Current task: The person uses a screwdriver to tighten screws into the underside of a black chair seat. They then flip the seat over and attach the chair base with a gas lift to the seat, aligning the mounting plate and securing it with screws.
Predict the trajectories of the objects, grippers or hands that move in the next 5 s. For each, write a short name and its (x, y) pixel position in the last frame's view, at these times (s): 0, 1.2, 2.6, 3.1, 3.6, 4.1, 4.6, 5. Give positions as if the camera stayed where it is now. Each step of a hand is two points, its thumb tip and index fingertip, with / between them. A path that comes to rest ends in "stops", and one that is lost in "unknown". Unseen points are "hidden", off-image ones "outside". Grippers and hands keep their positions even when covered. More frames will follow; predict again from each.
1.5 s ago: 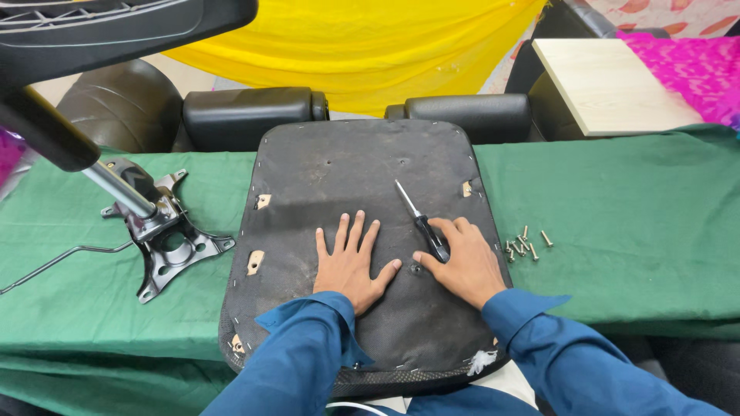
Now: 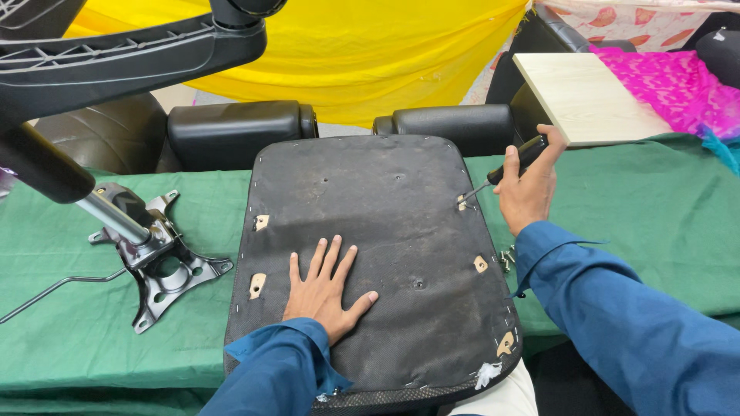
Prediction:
black-handled screwdriver: (504, 171) (491, 165) (495, 166) (488, 167) (489, 165) stops
right hand: (509, 150)/(540, 126) (491, 144)/(509, 120) (511, 140)/(517, 124) (502, 143)/(503, 127) (503, 132)/(508, 123) (518, 126)/(519, 123) (518, 123)/(519, 121) (514, 130)/(517, 121)

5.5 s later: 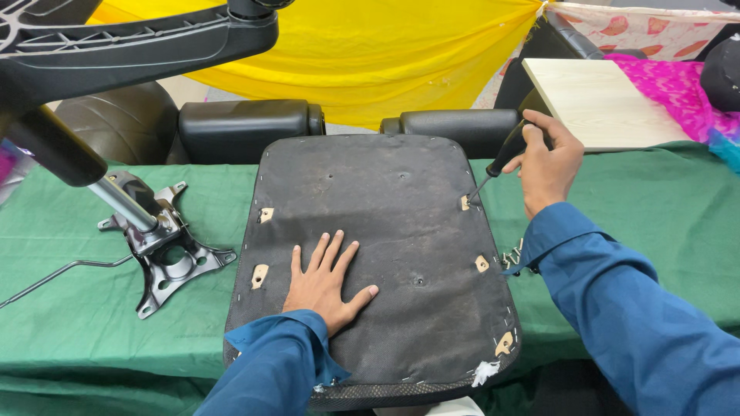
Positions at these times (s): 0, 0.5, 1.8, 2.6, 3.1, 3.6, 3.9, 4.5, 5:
right hand: (523, 126)/(522, 117) (529, 123)/(525, 118) (504, 122)/(512, 117) (518, 130)/(518, 117) (517, 130)/(517, 119) (519, 127)/(528, 118) (514, 126)/(523, 117) (518, 124)/(519, 114) (521, 124)/(517, 112)

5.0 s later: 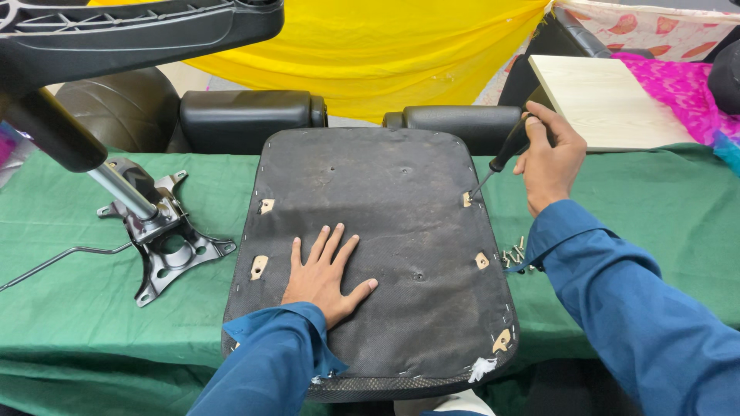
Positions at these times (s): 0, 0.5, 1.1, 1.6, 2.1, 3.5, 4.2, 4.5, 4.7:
right hand: (527, 121)/(524, 108) (529, 118)/(525, 109) (518, 112)/(520, 108) (517, 107)/(521, 103) (523, 110)/(526, 105) (515, 111)/(519, 106) (529, 118)/(525, 110) (520, 110)/(525, 104) (531, 118)/(527, 109)

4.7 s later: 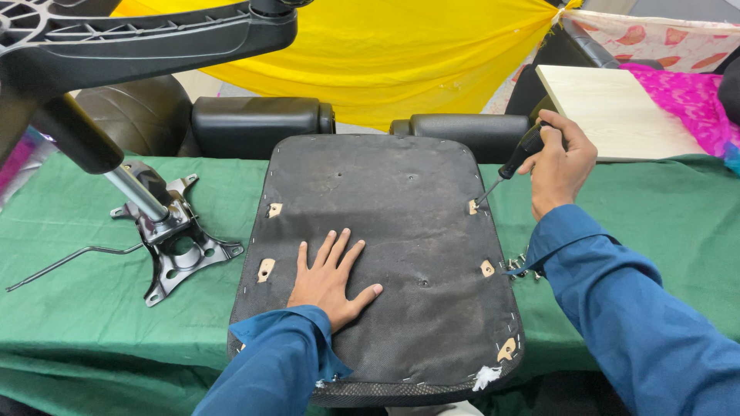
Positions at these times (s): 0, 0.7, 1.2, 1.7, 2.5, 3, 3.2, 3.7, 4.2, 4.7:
right hand: (540, 125)/(536, 117) (521, 121)/(526, 114) (523, 118)/(524, 111) (525, 125)/(522, 115) (530, 129)/(528, 118) (546, 132)/(539, 120) (538, 121)/(538, 117) (532, 125)/(533, 120) (523, 126)/(530, 121) (544, 127)/(552, 117)

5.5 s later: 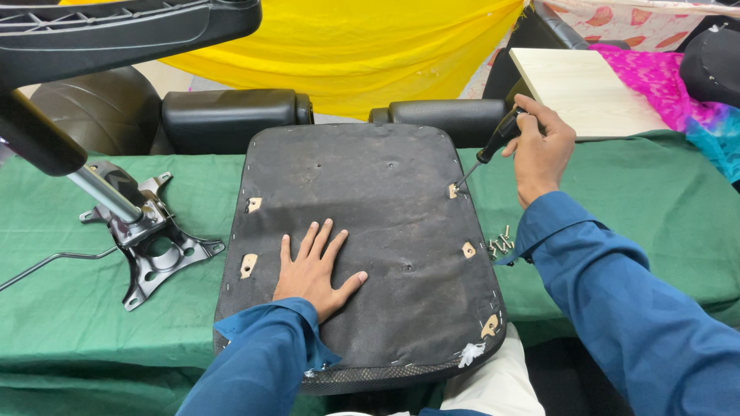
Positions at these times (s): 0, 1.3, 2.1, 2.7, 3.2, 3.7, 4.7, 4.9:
right hand: (519, 115)/(515, 101) (506, 111)/(510, 106) (507, 119)/(513, 107) (512, 116)/(511, 104) (519, 119)/(512, 105) (519, 119)/(520, 102) (502, 109)/(507, 102) (501, 111)/(507, 98)

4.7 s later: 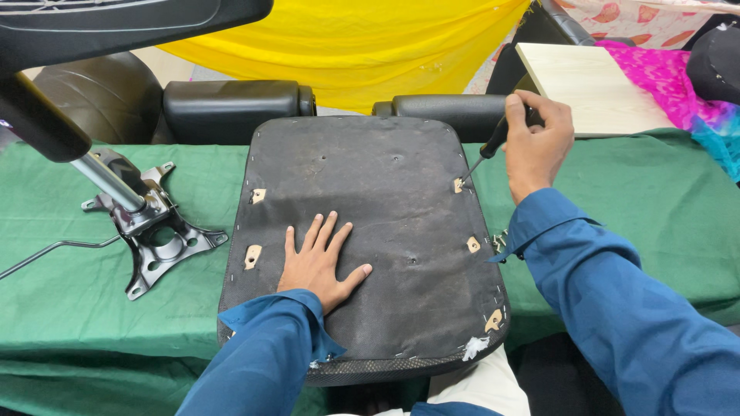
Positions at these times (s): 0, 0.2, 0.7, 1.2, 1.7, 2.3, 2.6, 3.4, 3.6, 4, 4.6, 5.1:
black-handled screwdriver: (493, 143) (491, 140) (494, 143) (460, 129) (427, 188) (429, 194) stops
right hand: (513, 102)/(518, 95) (511, 104)/(519, 91) (518, 109)/(521, 95) (463, 125)/(469, 112) (422, 221)/(421, 216) (466, 177)/(470, 175) (463, 183)/(462, 179) (457, 184)/(461, 181) stops

